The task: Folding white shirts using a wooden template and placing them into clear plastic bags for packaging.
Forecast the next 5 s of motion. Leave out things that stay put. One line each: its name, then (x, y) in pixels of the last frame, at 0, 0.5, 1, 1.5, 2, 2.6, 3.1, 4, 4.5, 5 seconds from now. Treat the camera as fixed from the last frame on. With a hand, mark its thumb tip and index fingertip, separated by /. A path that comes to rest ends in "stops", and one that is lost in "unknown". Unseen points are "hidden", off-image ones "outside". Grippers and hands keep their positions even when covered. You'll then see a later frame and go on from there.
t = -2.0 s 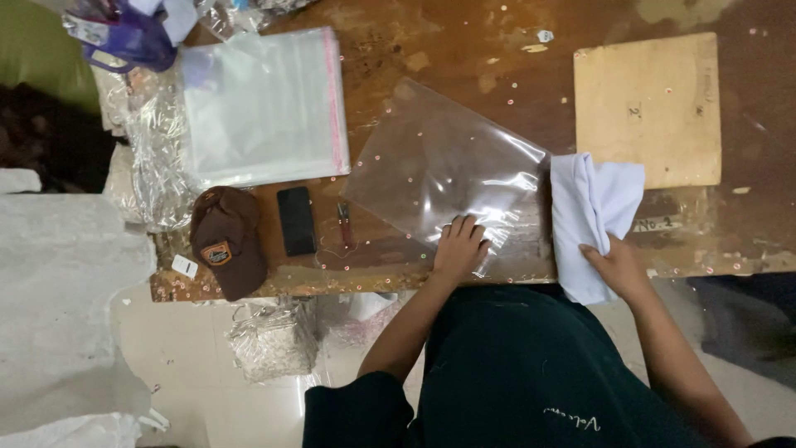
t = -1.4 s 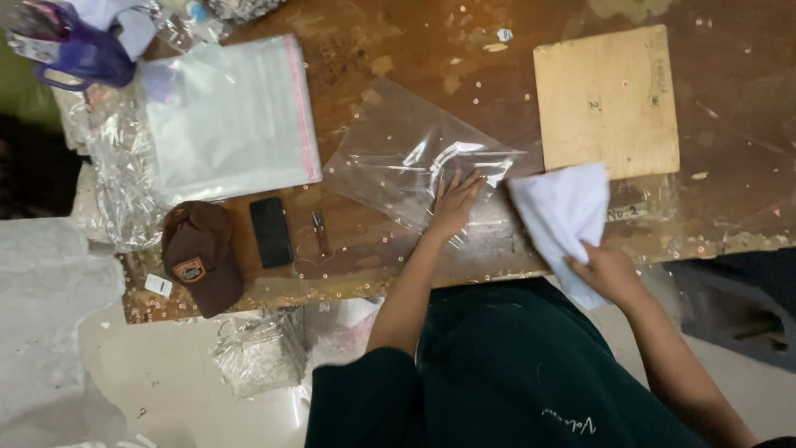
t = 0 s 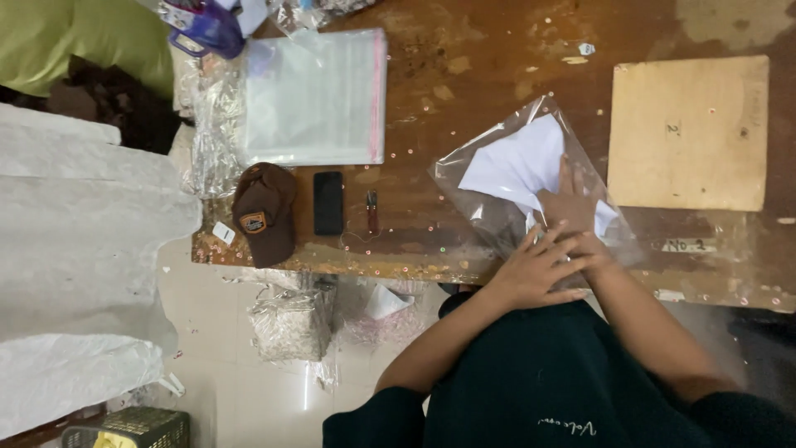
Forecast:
folded white shirt: (529, 174) (527, 194) (535, 172) (518, 179) (510, 141) (505, 147) (505, 147) (505, 147) (510, 166) (510, 169)
clear plastic bag: (532, 193) (532, 203) (533, 173) (515, 184) (512, 160) (511, 163) (509, 158) (506, 159) (509, 168) (510, 169)
left hand: (587, 295)/(592, 262) (495, 242)/(463, 238) (573, 196)/(560, 183) (470, 268)/(459, 229) (470, 245)/(462, 233) (471, 252)/(472, 242) (449, 232)/(461, 244) (463, 250)/(460, 244) (453, 222)/(451, 229) (461, 214)/(460, 217)
right hand: (534, 211)/(539, 194) (517, 268)/(508, 241) (550, 243)/(534, 226) (545, 275)/(546, 261) (547, 248)/(563, 224) (477, 263)/(474, 259) (694, 259)/(690, 248) (586, 232)/(588, 230) (585, 209)/(592, 213) (553, 237)/(555, 210)

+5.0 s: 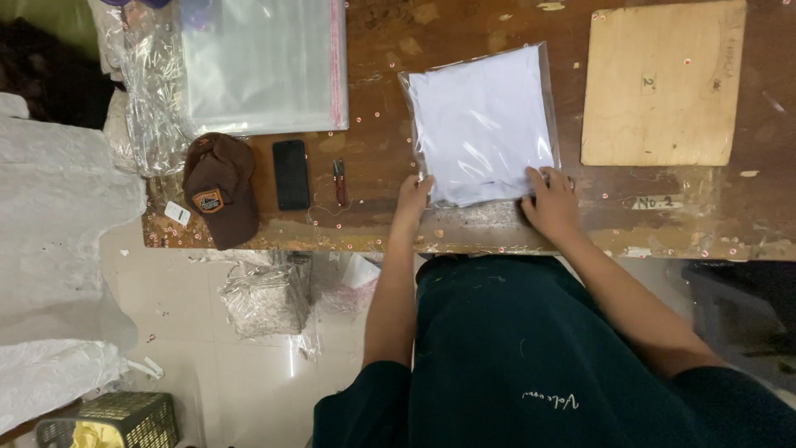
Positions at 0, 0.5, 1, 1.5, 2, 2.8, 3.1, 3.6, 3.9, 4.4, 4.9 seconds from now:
folded white shirt: (481, 127) (452, 146) (454, 146) (454, 146) (454, 146) (455, 133) (461, 160) (465, 197) (466, 199) (452, 217) (405, 178)
clear plastic bag: (481, 127) (453, 146) (457, 145) (457, 145) (457, 145) (456, 133) (461, 160) (466, 197) (468, 199) (455, 217) (405, 178)
left hand: (432, 179)/(430, 182) (561, 184)/(558, 166) (447, 168)/(433, 145) (449, 150)/(444, 122) (448, 134)/(441, 110) (446, 134)/(439, 108) (449, 165)/(444, 138) (457, 212)/(449, 187) (449, 221)/(442, 196) (423, 240)/(420, 214) (379, 249)/(366, 230)
right hand: (527, 198)/(529, 170) (464, 244)/(458, 235) (463, 175)/(468, 141) (450, 141)/(455, 115) (446, 121)/(452, 100) (479, 123)/(486, 93) (502, 168)/(494, 145) (495, 207)/(487, 192) (503, 203)/(496, 196) (510, 173)/(515, 182) (382, 141)/(391, 143)

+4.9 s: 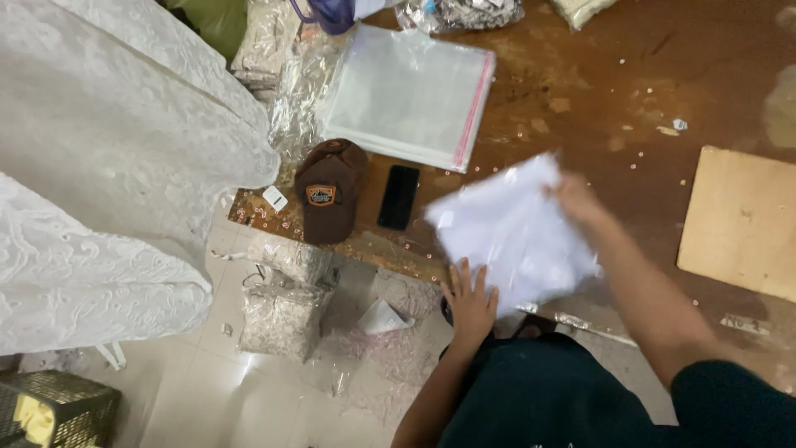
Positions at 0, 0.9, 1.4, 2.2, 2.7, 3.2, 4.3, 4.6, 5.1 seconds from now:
white collared shirt: hidden outside outside outside outside (524, 439) (730, 325) (670, 245) (649, 244)
left hand: (495, 287)/(484, 267) outside outside outside outside outside (628, 335)/(613, 343) (529, 292)/(517, 291) (560, 255)/(567, 233)
right hand: (537, 191)/(538, 196) (539, 446)/outside outside outside outside (602, 388)/(595, 378) outside (611, 195)/(625, 167) (652, 278)/(674, 271)

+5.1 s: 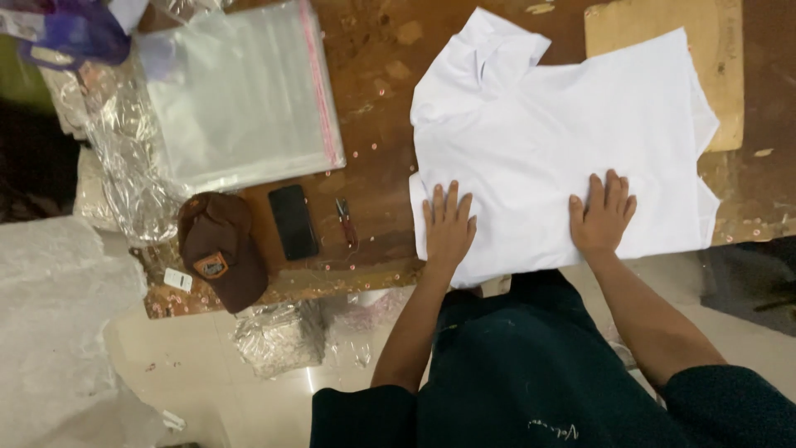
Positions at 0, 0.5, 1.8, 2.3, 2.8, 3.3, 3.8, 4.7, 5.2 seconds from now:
white collared shirt: (560, 156) (560, 156) (560, 156) (560, 156) (560, 156) (560, 156) (560, 156) (567, 149) (582, 129)
square wooden template board: (672, 75) (672, 75) (672, 75) (670, 61) outside (468, 168) (469, 174) (462, 170) (462, 170)
left hand: (471, 218)/(468, 195) (484, 213)/(477, 190) (493, 156)/(476, 130) (519, 224)/(503, 198) (459, 224)/(439, 210) (409, 231)/(397, 214) (408, 227)/(395, 211) (501, 284)/(483, 283) (488, 222)/(480, 209)
right hand: (572, 198)/(593, 179) (572, 199)/(594, 179) (641, 111)/(655, 90) (728, 106)/(761, 115) (747, 22)/outside (509, 107)/(505, 91) (606, 237)/(609, 220) (686, 243)/(677, 236) (650, 218)/(647, 206)

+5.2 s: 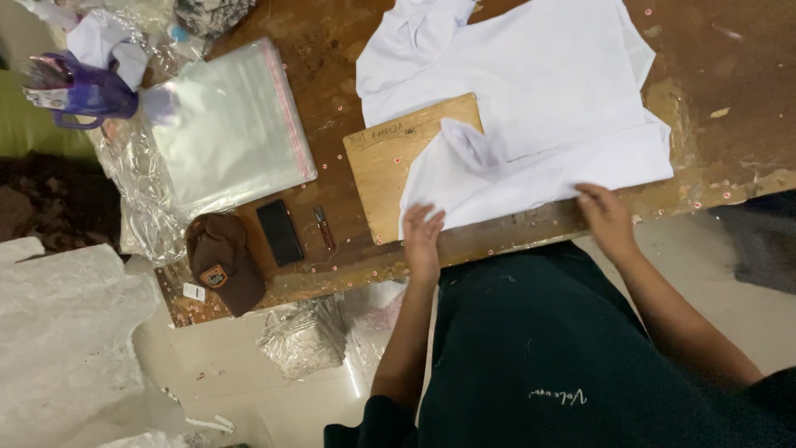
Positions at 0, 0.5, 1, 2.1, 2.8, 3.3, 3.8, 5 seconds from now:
white collared shirt: (516, 118) (512, 104) (509, 100) (508, 146) (519, 139) (510, 144) (483, 140) (401, 172)
square wooden template board: (418, 169) (418, 169) (418, 169) (418, 169) (418, 169) (418, 169) (418, 169) (434, 184)
left hand: (425, 216)/(419, 205) (444, 189)/(444, 183) (373, 29)/(356, 25) (403, 183)/(398, 183) (439, 124)/(422, 108) (622, 190)/(631, 144) (553, 176)/(561, 145) (380, 260)/(368, 266)
right hand: (582, 197)/(581, 185) (603, 152)/(612, 140) outside (626, 116)/(618, 109) (599, 94)/(611, 61) (622, 74)/(625, 47) (525, 50)/(520, 39) (447, 119)/(437, 107)

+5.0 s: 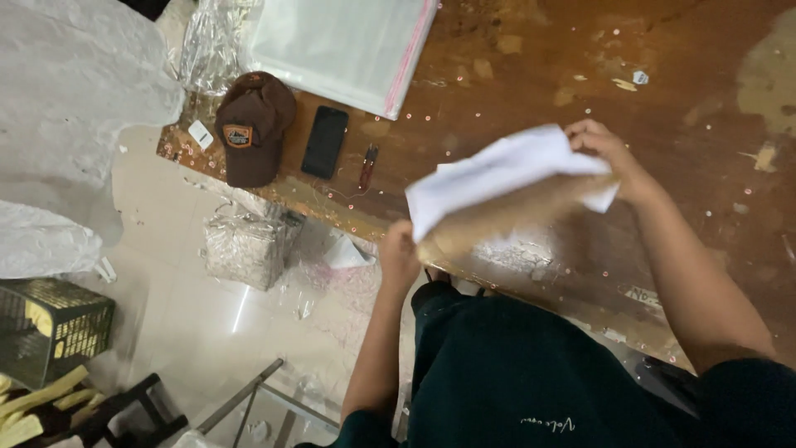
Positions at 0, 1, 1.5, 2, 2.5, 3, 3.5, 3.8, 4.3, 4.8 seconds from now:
white collared shirt: (504, 177) (508, 186) (514, 176) (514, 177) (509, 180) (501, 181) (520, 216) (520, 191) (504, 186) (501, 184)
square wooden template board: (510, 205) (509, 197) (513, 192) (567, 293) (702, 226) (711, 183) stops
left hand: (425, 235)/(412, 232) (465, 243)/(460, 241) (480, 172)/(478, 146) (492, 166)/(488, 139) (528, 253)/(532, 224) (484, 235)/(453, 234) (483, 246)/(461, 216) (512, 241)/(518, 208) (394, 94)/(391, 86) (372, 76)/(374, 77)
right hand: (569, 162)/(568, 147) (584, 213)/(589, 203) (530, 256)/(522, 262) (607, 344)/(602, 342) (695, 308)/(698, 309) (553, 183)/(572, 174) (560, 227)/(582, 208) (505, 196)/(505, 198) (497, 196)/(503, 204) (500, 193)/(505, 206)

